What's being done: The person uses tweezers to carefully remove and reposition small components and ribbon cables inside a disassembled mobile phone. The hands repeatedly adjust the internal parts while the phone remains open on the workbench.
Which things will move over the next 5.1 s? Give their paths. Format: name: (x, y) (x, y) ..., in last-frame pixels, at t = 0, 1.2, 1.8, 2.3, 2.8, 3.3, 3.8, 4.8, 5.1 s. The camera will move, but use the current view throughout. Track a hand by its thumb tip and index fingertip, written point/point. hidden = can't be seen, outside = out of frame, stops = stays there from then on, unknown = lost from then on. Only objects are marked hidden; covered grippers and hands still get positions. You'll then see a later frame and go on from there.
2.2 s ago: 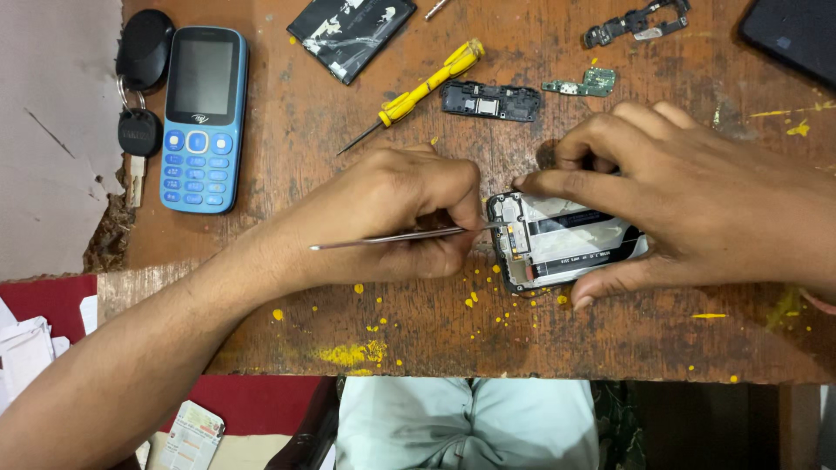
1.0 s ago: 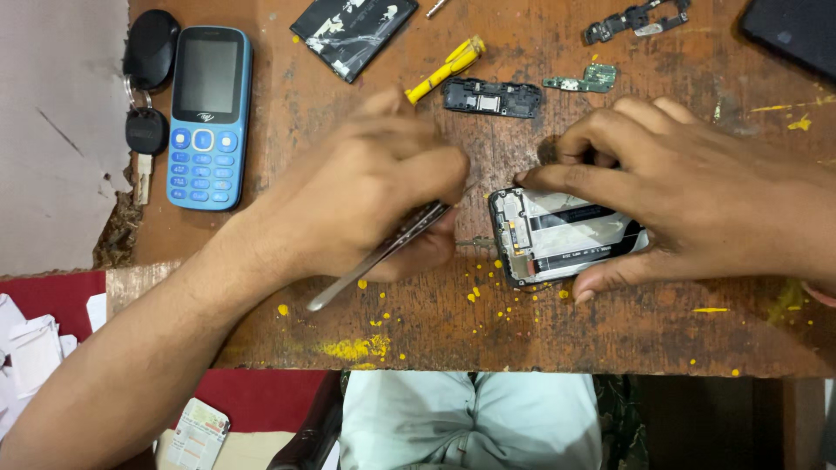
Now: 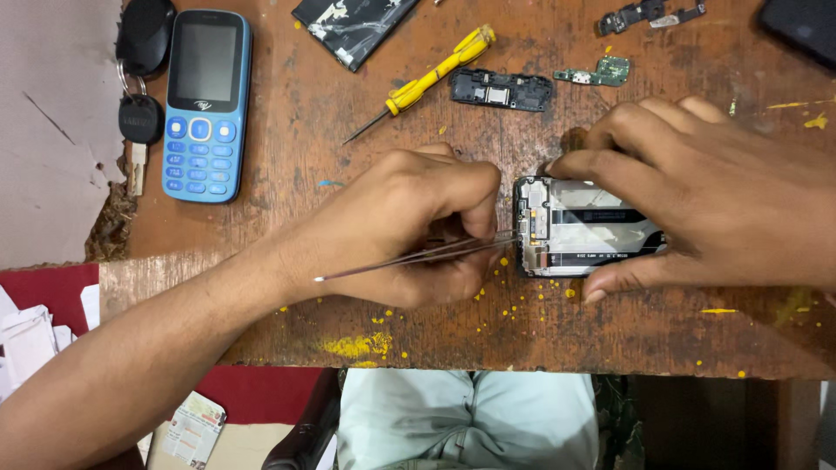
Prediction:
metal tweezers: (418, 257) (420, 241) (423, 242) (420, 240) (421, 240) (417, 241) stops
right hand: (607, 298)/(554, 166) (612, 301)/(536, 192) (612, 300)/(533, 192) (610, 298)/(535, 188) (612, 299)/(535, 192) (612, 299)/(539, 191) (613, 302)/(538, 194) (610, 296)/(542, 190) (613, 299)/(534, 192)

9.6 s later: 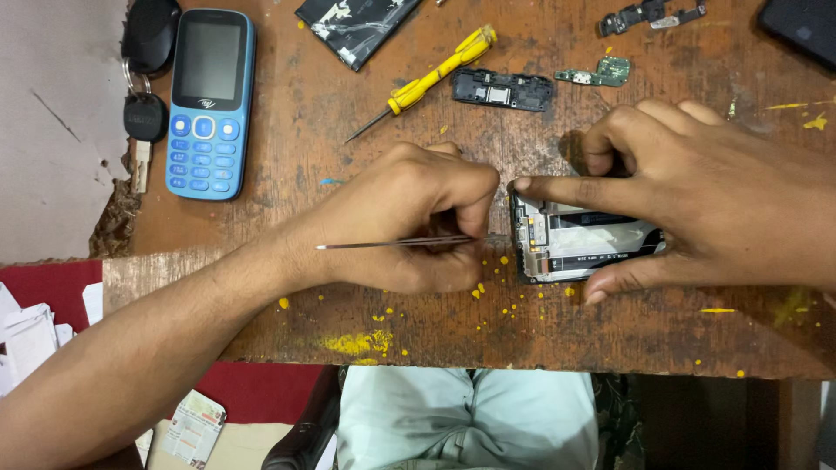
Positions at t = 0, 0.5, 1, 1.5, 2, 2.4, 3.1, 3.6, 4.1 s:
left hand: (468, 260)/(447, 236) (477, 258)/(463, 234) (477, 255)/(466, 232) (472, 262)/(458, 239) (472, 266)/(455, 241) (469, 262)/(459, 234) stops

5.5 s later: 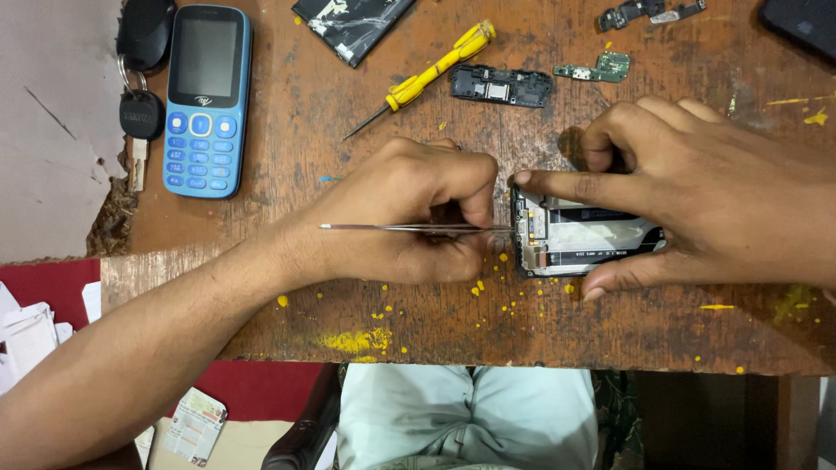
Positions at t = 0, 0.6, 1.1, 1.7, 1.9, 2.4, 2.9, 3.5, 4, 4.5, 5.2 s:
metal tweezers: (418, 228) (416, 226) (415, 236) (415, 224) (417, 228) (420, 245) (419, 254) (408, 233) (409, 221) (437, 284) (438, 270)
opened smartphone with exposed internals: (623, 223) (623, 222) (623, 223) (624, 223) (625, 223) (626, 222) (626, 224) (624, 222) (623, 230) (623, 246) (620, 248)
left hand: (473, 256)/(462, 227) (472, 254)/(458, 223) (472, 258)/(463, 226) (475, 247)/(461, 223) (473, 249)/(460, 223) (474, 259)/(462, 229) (489, 249)/(473, 233) (474, 236)/(461, 216) (465, 191)/(432, 181) (492, 271)/(474, 257) (505, 251)/(484, 240)
right hand: (608, 297)/(533, 187) (608, 297)/(535, 190) (608, 297)/(535, 188) (608, 298)/(535, 189) (606, 298)/(534, 187) (609, 296)/(532, 185) (633, 212)/(579, 136) (644, 223)/(595, 165) (666, 217)/(623, 140) (638, 270)/(575, 166) (635, 261)/(583, 147)

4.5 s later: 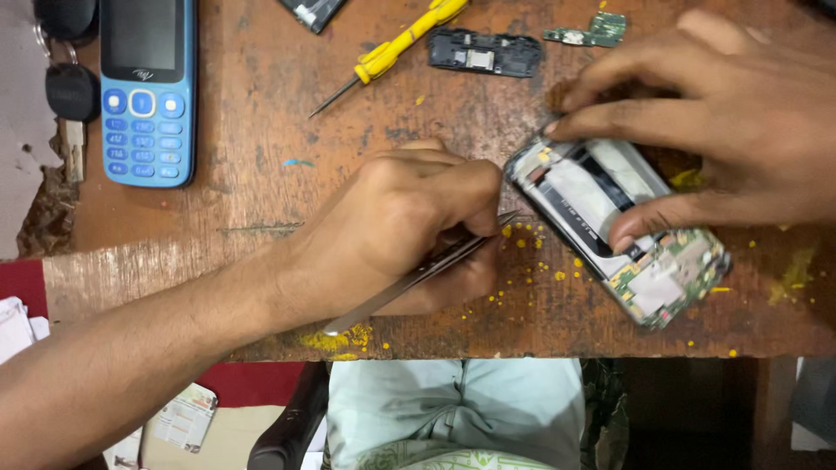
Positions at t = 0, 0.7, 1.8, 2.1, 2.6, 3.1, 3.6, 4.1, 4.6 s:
metal tweezers: (421, 273) (421, 257) (424, 251) (429, 265) (439, 284) (453, 327) (385, 286) (399, 230) (380, 256)
opened smartphone with exposed internals: (617, 222) (611, 224) (610, 223) (609, 222) (603, 221) (604, 221) (598, 216) (591, 217) (544, 235)
left hand: (480, 256)/(460, 242) (494, 233)/(471, 224) (495, 232)/(474, 220) (494, 245)/(471, 236) (511, 270)/(502, 258) (518, 305)/(507, 296) (463, 242)/(448, 235) (454, 188)/(417, 181) (484, 218)/(475, 198)
right hand: (631, 247)/(565, 136) (627, 237)/(573, 115) (623, 238)/(570, 112) (622, 239)/(574, 108) (612, 240)/(569, 109) (616, 237)/(573, 108) (605, 239)/(575, 96) (619, 179)/(611, 94) (647, 211)/(638, 102)

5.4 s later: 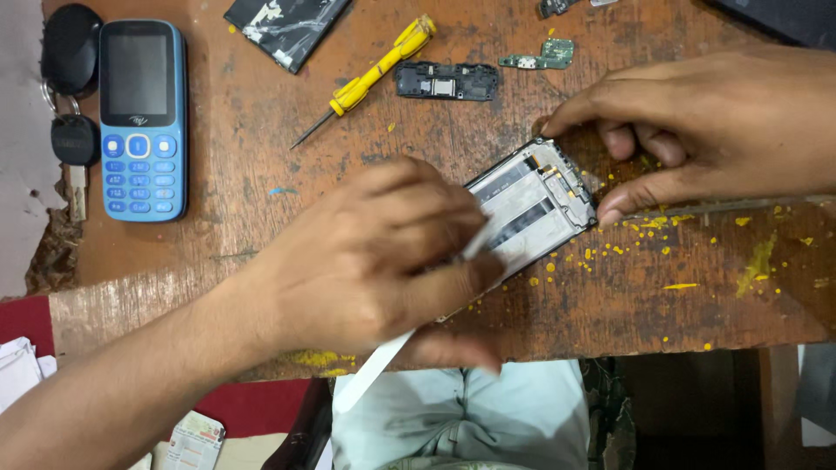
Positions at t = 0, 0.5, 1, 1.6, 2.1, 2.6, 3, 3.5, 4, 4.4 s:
metal tweezers: (418, 311) (441, 260) (423, 302) (432, 310) (408, 289) (313, 223) (360, 266) (381, 272) stops
opened smartphone with exposed internals: (494, 240) (501, 241) (512, 256) (542, 252) (589, 239) (592, 230) (602, 219) stops
left hand: (487, 369)/(483, 261) (478, 300)/(486, 208) (491, 279)/(465, 251) (452, 311)/(477, 290) (456, 320)/(453, 286) (384, 186)/(377, 163) (433, 260)/(408, 246) (435, 266)/(414, 255) (440, 264)/(419, 253) (442, 267)/(423, 253)
right hand: (617, 217)/(559, 126) (596, 178)/(562, 138) (588, 227)/(570, 150) (563, 217)/(558, 146) (579, 199)/(520, 174) (620, 212)/(600, 169) (606, 192)/(580, 166) (612, 181)/(583, 163) stops

